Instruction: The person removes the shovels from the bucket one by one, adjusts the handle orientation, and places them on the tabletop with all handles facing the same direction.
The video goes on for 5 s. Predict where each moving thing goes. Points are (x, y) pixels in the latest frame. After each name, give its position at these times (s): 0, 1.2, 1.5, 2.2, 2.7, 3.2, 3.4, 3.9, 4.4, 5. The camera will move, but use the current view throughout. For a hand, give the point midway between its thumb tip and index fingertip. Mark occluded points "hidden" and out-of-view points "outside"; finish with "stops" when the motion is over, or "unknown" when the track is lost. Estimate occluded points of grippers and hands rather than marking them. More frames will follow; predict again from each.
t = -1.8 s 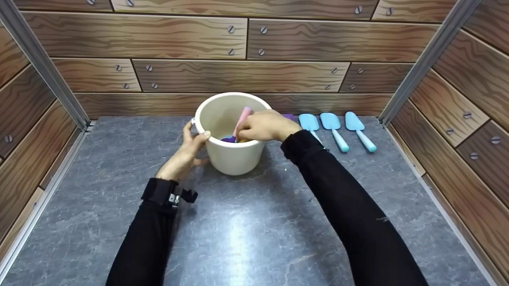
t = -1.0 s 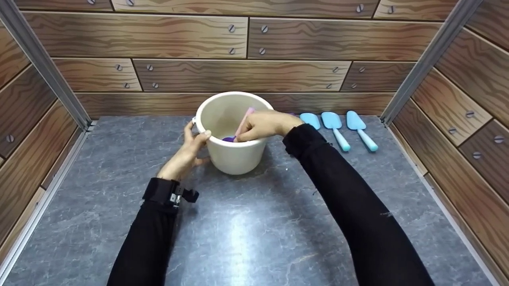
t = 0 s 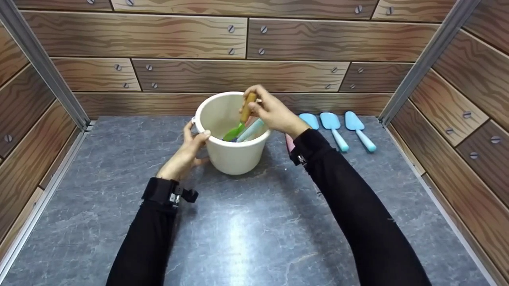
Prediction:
green trowel with wooden handle: (242, 122) (254, 107) (260, 106) (277, 105) (290, 110) (304, 112) (307, 115) (309, 124) (305, 131) (296, 143)
right hand: (253, 108) (271, 98) (278, 97) (297, 102) (312, 107) (328, 113) (331, 117) (332, 127) (325, 134) (311, 142)

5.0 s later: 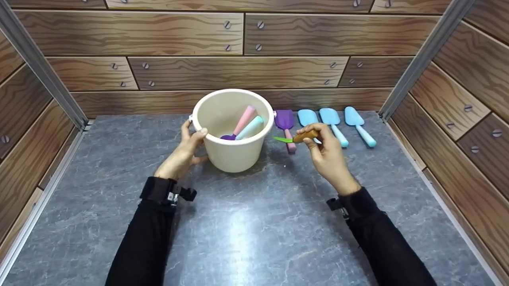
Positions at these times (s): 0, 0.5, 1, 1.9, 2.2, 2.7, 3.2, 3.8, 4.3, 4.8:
green trowel with wooden handle: (294, 140) (289, 147) (286, 150) (280, 163) (280, 165) stops
right hand: (310, 139) (302, 144) (295, 151) (286, 181) (287, 188) (290, 197) (289, 196) (286, 187) (286, 166) (284, 135)

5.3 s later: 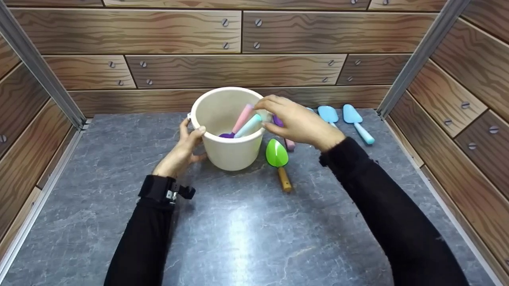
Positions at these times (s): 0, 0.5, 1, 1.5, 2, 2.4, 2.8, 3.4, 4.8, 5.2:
purple shovel with pink handle: (236, 128) (236, 128) (236, 128) (236, 128) (235, 131) (235, 131) (235, 131) (232, 131) (243, 118) (247, 106)
right hand: (265, 123) (250, 122) (243, 127) (248, 130) (252, 132) (246, 134) (248, 131) (242, 127) (261, 110) (267, 102)

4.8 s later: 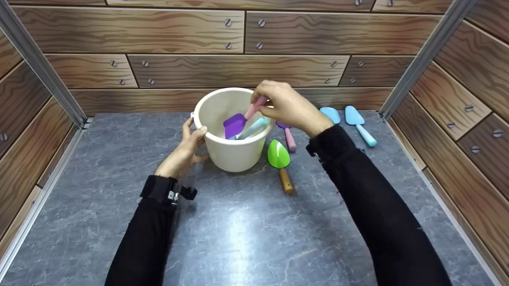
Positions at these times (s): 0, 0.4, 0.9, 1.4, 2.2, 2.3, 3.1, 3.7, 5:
purple shovel with pink handle: (245, 118) (250, 107) (257, 102) (268, 101) (296, 103) (299, 103) (317, 109) (319, 127) (318, 142)
right hand: (263, 111) (269, 103) (278, 99) (292, 98) (321, 101) (325, 102) (342, 109) (335, 122) (327, 138)

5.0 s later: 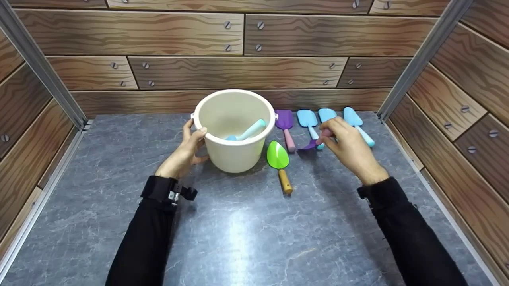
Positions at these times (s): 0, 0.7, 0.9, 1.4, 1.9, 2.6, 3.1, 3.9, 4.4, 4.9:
purple shovel with pink handle: (317, 142) (314, 144) (314, 148) (311, 156) (309, 162) stops
right hand: (326, 139) (323, 148) (321, 154) (318, 170) (318, 184) (315, 188) (310, 173) (299, 144) (285, 132) (270, 126)

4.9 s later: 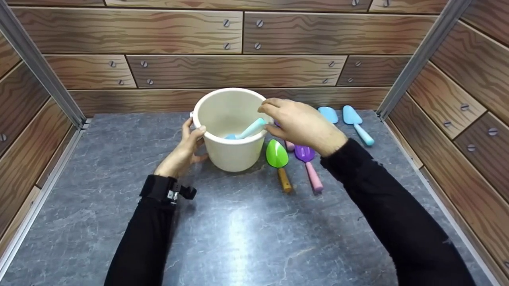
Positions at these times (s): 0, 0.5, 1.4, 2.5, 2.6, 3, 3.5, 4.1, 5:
light blue shovel: (244, 133) (244, 133) (244, 133) (234, 138) (234, 137) (235, 135) (235, 131) (236, 128) (242, 116)
right hand: (269, 125) (255, 128) (248, 137) (255, 141) (255, 141) (255, 141) (248, 130) (247, 124) (262, 108)

